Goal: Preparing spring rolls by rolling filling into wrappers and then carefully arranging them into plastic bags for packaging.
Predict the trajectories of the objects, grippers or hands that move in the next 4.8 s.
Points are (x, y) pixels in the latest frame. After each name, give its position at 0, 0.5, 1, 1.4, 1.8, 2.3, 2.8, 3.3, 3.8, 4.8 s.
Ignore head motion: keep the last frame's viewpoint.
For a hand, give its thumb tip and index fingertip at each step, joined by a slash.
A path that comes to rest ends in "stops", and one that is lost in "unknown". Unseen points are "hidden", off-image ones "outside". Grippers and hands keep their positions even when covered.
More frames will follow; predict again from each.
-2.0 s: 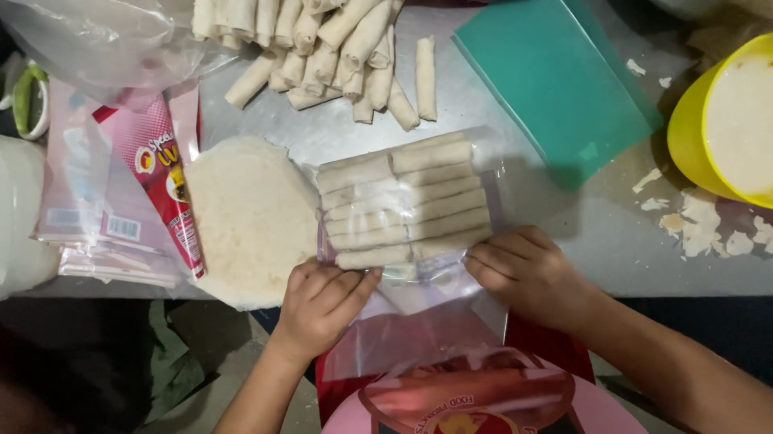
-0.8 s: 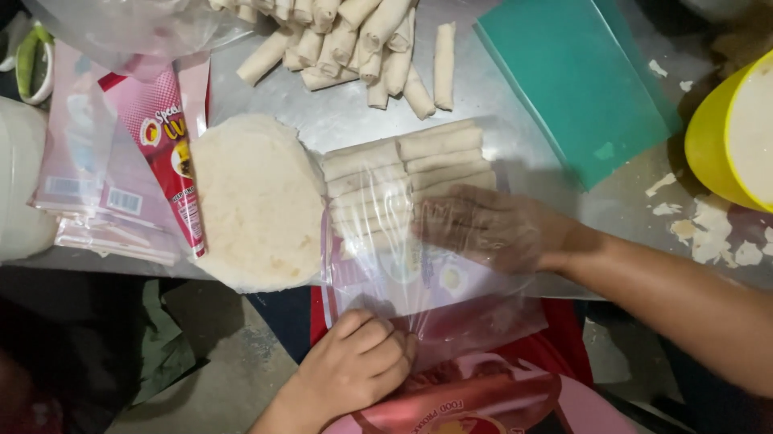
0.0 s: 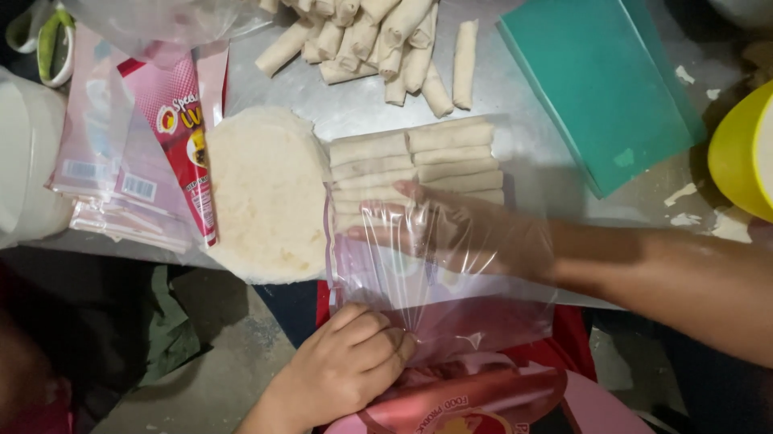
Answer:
printed plastic bag of spring rolls: (423, 235) (424, 233) (412, 186) (408, 170) (403, 176) (382, 209) (234, 147) (235, 173) stops
green plastic sheet: (600, 90) (600, 90) (600, 90) (600, 90) (600, 90) (600, 90) (592, 72) (485, 203) (485, 196) (492, 198)
spring roll: (465, 65) (465, 65) (465, 65) (465, 65) (465, 65) (465, 65) (465, 65) (465, 65) (465, 73) (426, 159)
left hand: (409, 345)/(401, 348) (363, 325)/(368, 327) (353, 220)/(352, 226) (337, 161)/(322, 150) (400, 199)/(382, 125) (393, 219)/(380, 164) (225, 192)/(214, 172) (361, 239)/(370, 218) (427, 190)/(399, 139) (414, 174)/(409, 155)
right hand: (408, 243)/(362, 227) (534, 285)/(511, 281) (492, 258)/(493, 244) (488, 159)/(496, 149) (455, 153)/(439, 136) (451, 151)/(426, 148) (555, 152)/(596, 90) (501, 252)/(515, 262) (474, 70)/(471, 65) (483, 127)/(503, 99)

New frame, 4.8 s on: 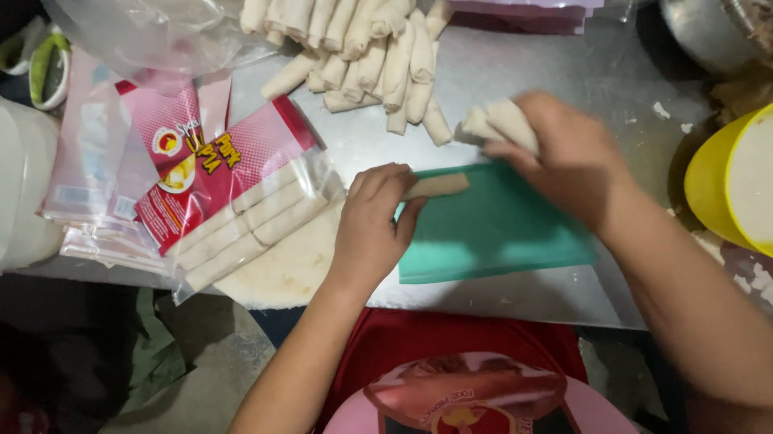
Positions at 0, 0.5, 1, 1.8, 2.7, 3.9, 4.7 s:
pair of spring rolls: (501, 124) (455, 215) (461, 219) (447, 210) stops
spring roll: hidden hidden hidden hidden (441, 22) (441, 22) (465, 267)
left hand: (421, 199)/(417, 180) (405, 234)/(428, 166) (414, 214)/(431, 166) (444, 239)/(430, 171) (457, 261)/(435, 169) (460, 280)/(440, 178) (462, 249)/(439, 172)
right hand: (487, 153)/(505, 127) (486, 229)/(471, 210) (497, 251)/(492, 230) (369, 74)/(371, 21) (489, 220)/(491, 211) (434, 133)/(442, 135) (513, 264)/(494, 258)

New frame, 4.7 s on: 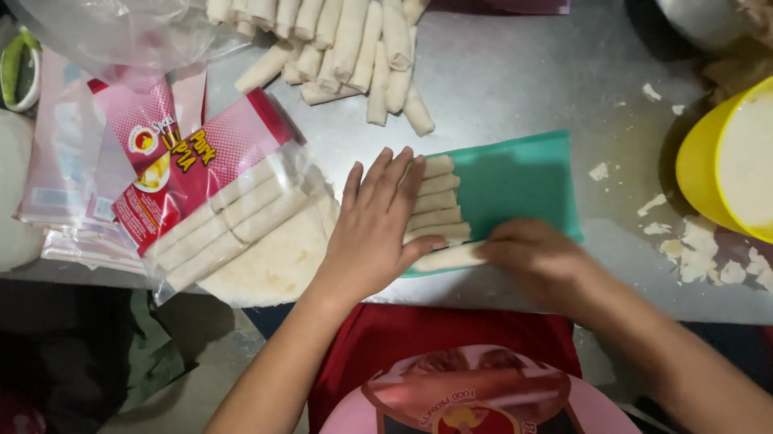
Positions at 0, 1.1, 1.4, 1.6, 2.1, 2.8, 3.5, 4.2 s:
spring roll: (449, 257) (415, 266) stops
spring roll: hidden hidden (363, 75) (455, 106) (470, 177) (465, 182) (469, 181) (475, 172)
pair of spring rolls: hidden hidden hidden (431, 106) (447, 113) (480, 205) (481, 219) (478, 208)
left hand: (445, 239)/(420, 160) (480, 253)/(429, 154) (479, 258)/(433, 159) (466, 267)/(428, 167) (456, 275)/(416, 176) (455, 277)/(426, 179) (439, 187)/(445, 174) (447, 197)/(450, 171)
right hand: (499, 253)/(480, 247) (252, 4)/(243, 28) (381, 78)/(354, 28) (460, 133)/(458, 77) (489, 184)/(487, 175) (511, 206)/(508, 201) (512, 227)/(493, 202) (499, 228)/(501, 221)

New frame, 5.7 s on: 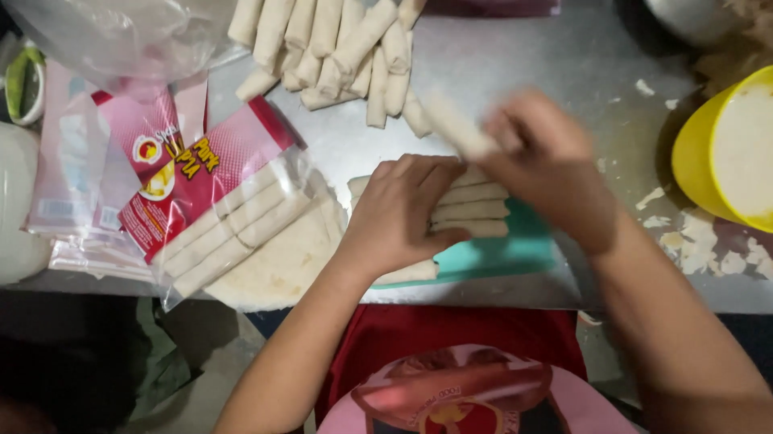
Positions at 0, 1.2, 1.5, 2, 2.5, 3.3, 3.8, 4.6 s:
spring roll: (459, 127) (487, 232) stops
spring roll: hidden (514, 268) (475, 263) (495, 245) stops
spring roll: hidden hidden hidden (398, 37) (410, 33) (421, 176) (429, 179) (429, 179)
spring roll: hidden hidden hidden (380, 90) (380, 90) (380, 90) (380, 90) (400, 110)
left hand: (463, 239)/(463, 175) (477, 254)/(468, 177) (446, 238)/(439, 147) (435, 233)/(385, 148) (465, 262)/(411, 157) (398, 193)/(408, 168) (400, 205)/(416, 165) (411, 217)/(416, 169)
right hand: (480, 159)/(496, 149) (537, 282)/(535, 268) (512, 266)/(501, 253) (488, 219)/(491, 156) (425, 55)/(417, 31) (445, 137)/(435, 145) (466, 160)/(462, 130) (420, 118)/(425, 99)

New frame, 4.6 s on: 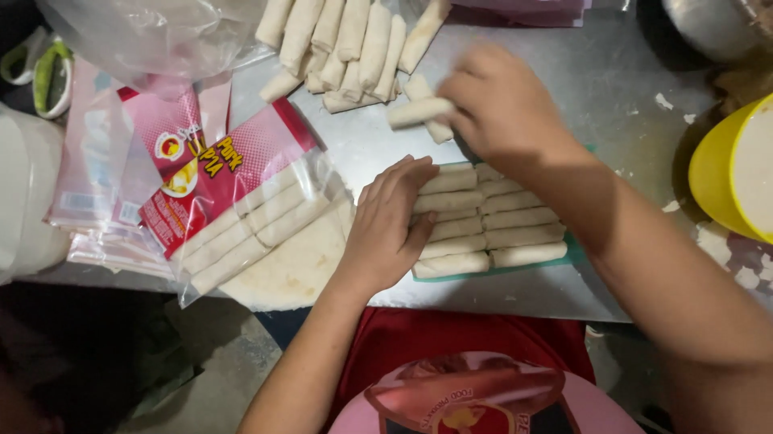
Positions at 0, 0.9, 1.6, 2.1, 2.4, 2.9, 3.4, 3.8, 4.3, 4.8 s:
spring roll: (422, 112) (449, 218) (449, 218) (449, 218) hidden hidden hidden hidden hidden hidden
spring roll: (429, 106) (461, 187) (449, 198) (449, 198) hidden hidden hidden hidden hidden hidden
spring roll: (423, 36) (423, 36) (412, 49) (462, 251) (458, 242) (458, 231) (458, 231) (458, 231) (458, 231) hidden
spring roll: hidden hidden hidden (394, 54) (394, 54) (394, 54) (444, 58) (473, 256) (442, 253) hidden
left hand: (428, 219)/(434, 171) (456, 237)/(442, 171) (464, 256)/(446, 170) (379, 233)/(384, 139) (488, 275)/(448, 157) (482, 244)/(453, 163) (481, 241)/(451, 161) (407, 220)/(401, 134) (412, 217)/(383, 142) (521, 250)/(470, 163)
right hand: (441, 120)/(446, 101) (480, 193)/(497, 198) (438, 44)/(434, 34) (486, 271)/(486, 248) (482, 251)/(478, 244) (418, 116)/(434, 121) (454, 69)/(470, 53) (505, 261)/(504, 248) (476, 238)/(466, 233) (466, 83)/(427, 53)

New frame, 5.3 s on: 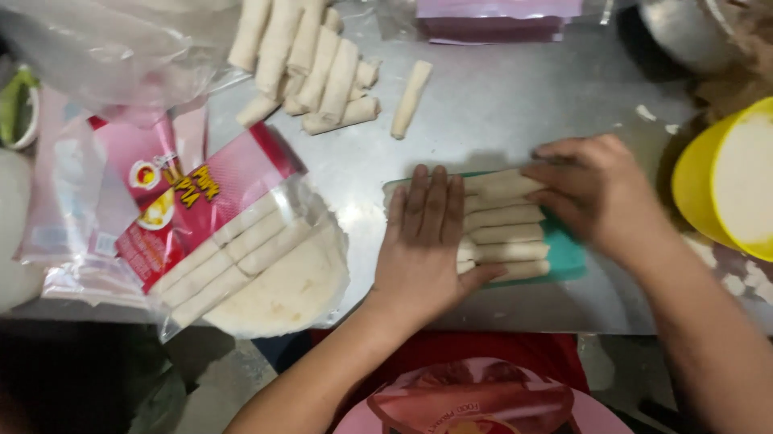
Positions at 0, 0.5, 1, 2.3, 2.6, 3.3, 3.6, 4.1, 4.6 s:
spring roll: (504, 184) (467, 193) (476, 187) stops
spring roll: (411, 99) (411, 99) (395, 107) (475, 210) stops
pair of spring rolls: hidden hidden hidden (360, 68) (407, 128) (495, 240) (484, 236) (498, 238) (474, 238)
left hand: (507, 270)/(456, 180) (469, 278)/(427, 187) (435, 202)/(448, 189) (448, 220)/(468, 182) (443, 221)/(462, 197) (450, 223)/(469, 183) (458, 249)/(472, 181) (466, 248)/(473, 178) (472, 249)/(473, 163)
right hand: (527, 193)/(522, 173) (481, 208)/(476, 174) (434, 96)/(398, 80) (371, 92)/(352, 70) unknown

